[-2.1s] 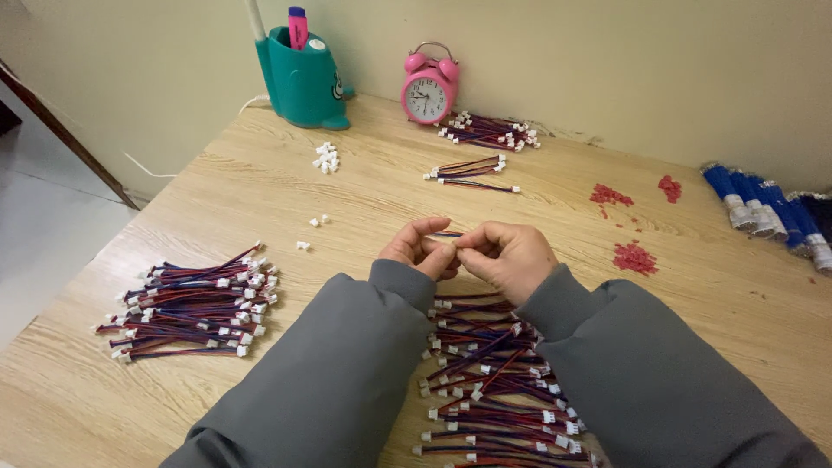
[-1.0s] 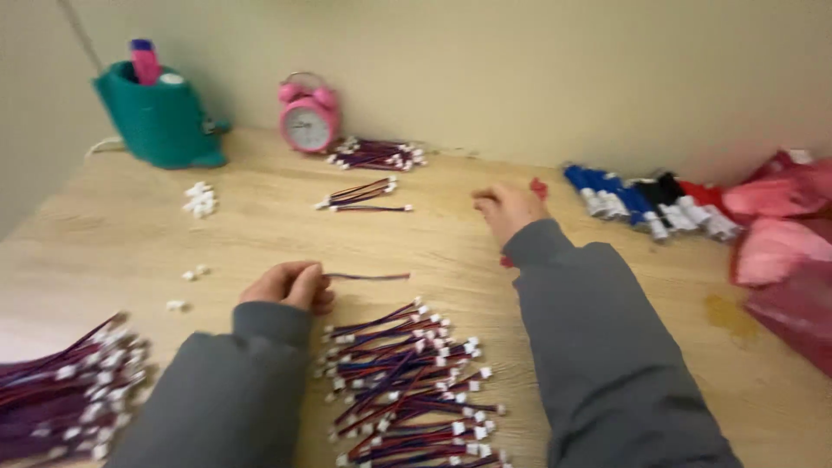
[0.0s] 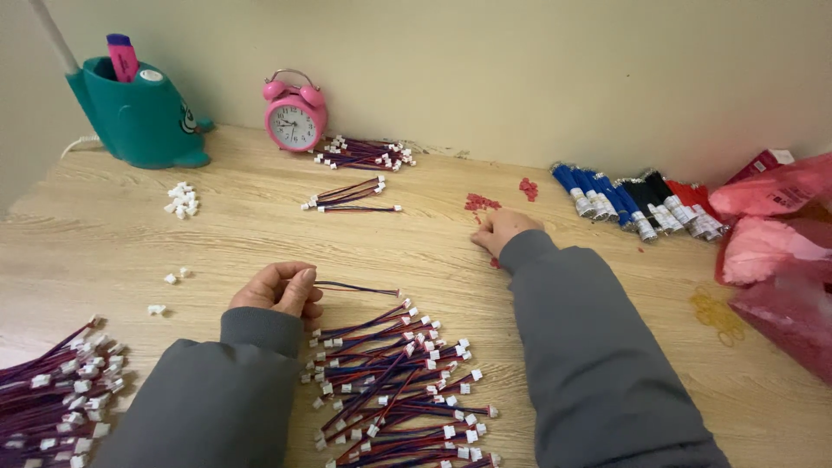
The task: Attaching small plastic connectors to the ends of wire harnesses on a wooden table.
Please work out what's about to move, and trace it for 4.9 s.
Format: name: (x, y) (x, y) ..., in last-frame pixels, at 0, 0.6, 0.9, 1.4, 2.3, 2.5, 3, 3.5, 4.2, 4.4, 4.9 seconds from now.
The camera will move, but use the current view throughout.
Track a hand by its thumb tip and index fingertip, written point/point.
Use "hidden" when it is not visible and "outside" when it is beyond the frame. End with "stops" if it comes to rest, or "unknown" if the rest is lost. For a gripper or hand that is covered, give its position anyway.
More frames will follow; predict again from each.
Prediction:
red and blue wire harness with white connectors: (354, 287) (366, 275) (347, 273) (349, 270) (357, 270) (356, 270) (357, 270) (356, 271) (366, 275) (367, 276) (376, 259)
left hand: (309, 269)/(309, 269) (331, 272)/(330, 267) (331, 270)/(330, 269) (329, 268)/(324, 258) (329, 267)/(324, 256) (328, 270)/(323, 257) (329, 269)/(323, 255) (328, 269)/(322, 255) (332, 271)/(329, 254) (334, 273)/(337, 255) (326, 270)/(320, 247)
right hand: (476, 239)/(483, 240) (388, 245)/(382, 240) (354, 268)/(352, 263) (352, 270)/(346, 264) (332, 275)/(331, 266) (333, 273)/(332, 263) (334, 276)/(337, 264) (332, 277)/(333, 267) (347, 279)/(340, 270) (347, 283)/(337, 275) (373, 210)/(371, 199)

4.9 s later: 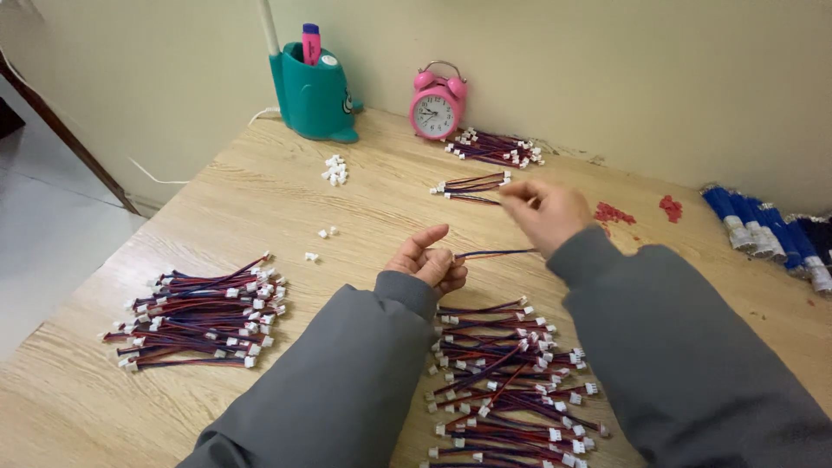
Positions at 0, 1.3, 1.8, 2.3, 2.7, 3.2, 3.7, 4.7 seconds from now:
red and blue wire harness with white connectors: (498, 252) (480, 302) stops
red and blue wire harness with white connectors: (478, 199) (479, 279) (484, 276) (473, 261) (461, 252) (462, 251) (478, 256) (484, 256)
left hand: (447, 254)/(443, 232) (442, 249)/(445, 249) (438, 248)/(443, 250) (438, 247)/(437, 244) (438, 245)/(437, 244) (442, 244)/(440, 248) (448, 251)/(441, 244) (445, 252)/(436, 238)
right hand: (501, 205)/(501, 194) (658, 238)/(663, 232) (637, 248)/(643, 249) (566, 216)/(576, 212) (469, 247)/(469, 234) (459, 260)/(458, 244) stops

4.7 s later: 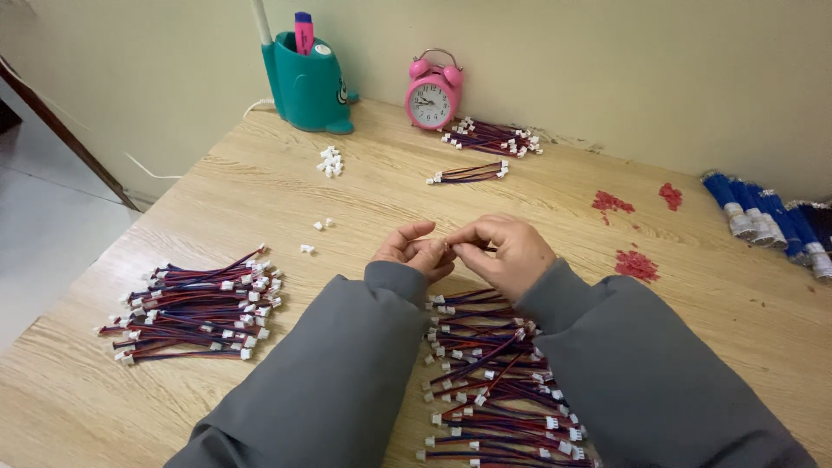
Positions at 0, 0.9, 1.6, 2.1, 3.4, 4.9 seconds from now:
red and blue wire harness with white connectors: (476, 246) (473, 281) stops
red and blue wire harness with white connectors: (469, 178) (469, 178) (484, 226) (480, 233) (479, 241) (465, 246)
left hand: (437, 243)/(429, 229) (447, 272)/(461, 250) (449, 244)/(434, 226) (442, 252)/(436, 237) (438, 244)/(442, 241) (444, 245)/(437, 228)
right hand: (455, 246)/(451, 240) (474, 175)/(467, 157) (497, 232)/(506, 228) (647, 229)/(658, 225) (632, 218)/(633, 225) (457, 248)/(456, 236)

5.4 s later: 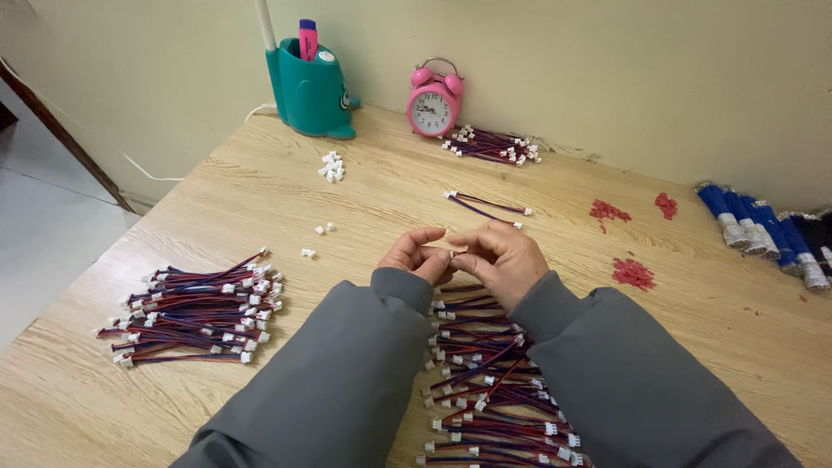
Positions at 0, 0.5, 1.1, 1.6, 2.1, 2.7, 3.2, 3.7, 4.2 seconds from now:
red and blue wire harness with white connectors: (471, 255) (471, 257) (473, 259) (481, 262) (488, 260) (475, 289) stops
red and blue wire harness with white connectors: (482, 213) (482, 213) (482, 213) (482, 213) (480, 213) (468, 247) (469, 270) (469, 255) (469, 257)
left hand: (445, 253)/(441, 233) (444, 253)/(437, 232) (445, 253)/(442, 233) (442, 253)/(439, 229) (432, 250)/(437, 237) (434, 247)/(419, 227) (433, 242)/(435, 247) stops
right hand: (451, 257)/(452, 242) (447, 259)/(450, 250) (455, 261)/(452, 251) (466, 244)/(464, 230) (500, 234)/(506, 224) (503, 249)/(514, 245) (626, 240)/(629, 240) (611, 231)/(616, 232) (603, 231)/(607, 240)

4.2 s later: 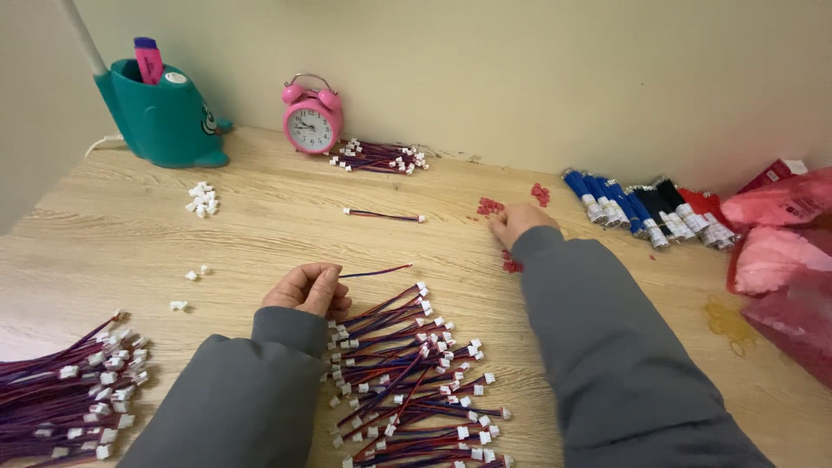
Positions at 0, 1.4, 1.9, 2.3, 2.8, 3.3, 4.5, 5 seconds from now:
red and blue wire harness with white connectors: (372, 273) (371, 248) (379, 253) (380, 252) (365, 256) (374, 269) (377, 275) (378, 279)
left hand: (330, 270)/(337, 270) (338, 278)/(340, 271) stops
right hand: (494, 226)/(500, 233) (469, 216)/(471, 212) (463, 198)/(466, 204) (417, 213)/(421, 196) (370, 269)/(363, 255) (356, 288)/(351, 267) (350, 273)/(349, 272) (351, 278)/(349, 275)

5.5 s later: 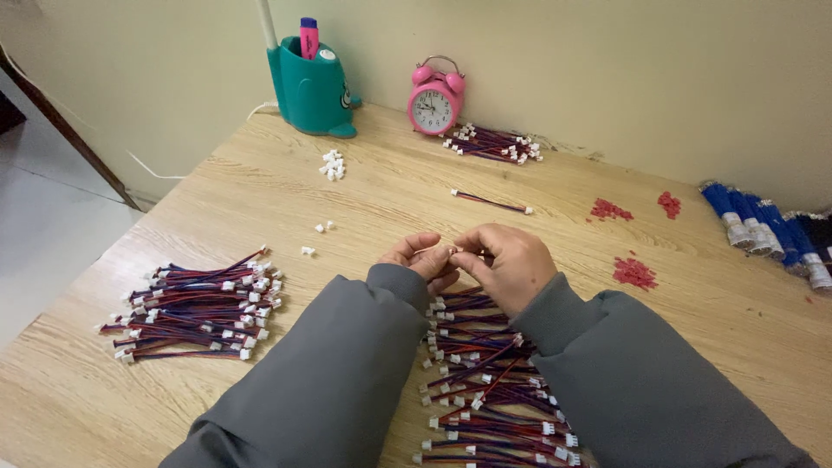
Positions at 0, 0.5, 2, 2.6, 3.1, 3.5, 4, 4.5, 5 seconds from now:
red and blue wire harness with white connectors: (481, 257) (483, 257) (484, 258) (486, 255) (485, 254) (487, 253) (487, 255) (485, 280) (480, 286)
red and blue wire harness with white connectors: (491, 202) (491, 202) (491, 202) (491, 202) (491, 202) (491, 202) (491, 202) (491, 202) (484, 244)
left hand: (445, 251)/(438, 242) (442, 250)/(435, 241) (446, 249)/(440, 240) (448, 249)/(439, 235) (446, 248)/(439, 238) (446, 246)/(438, 235) (456, 250)/(450, 238) (457, 270)/(460, 254) (445, 249)/(436, 229)
right hand: (455, 255)/(459, 246) (453, 252)/(452, 251) (453, 255)/(451, 252) (462, 256)/(453, 246) (460, 250)/(454, 243) (465, 248)/(458, 242) (466, 258)/(462, 248) (490, 199)/(497, 187) (493, 242)/(502, 240)

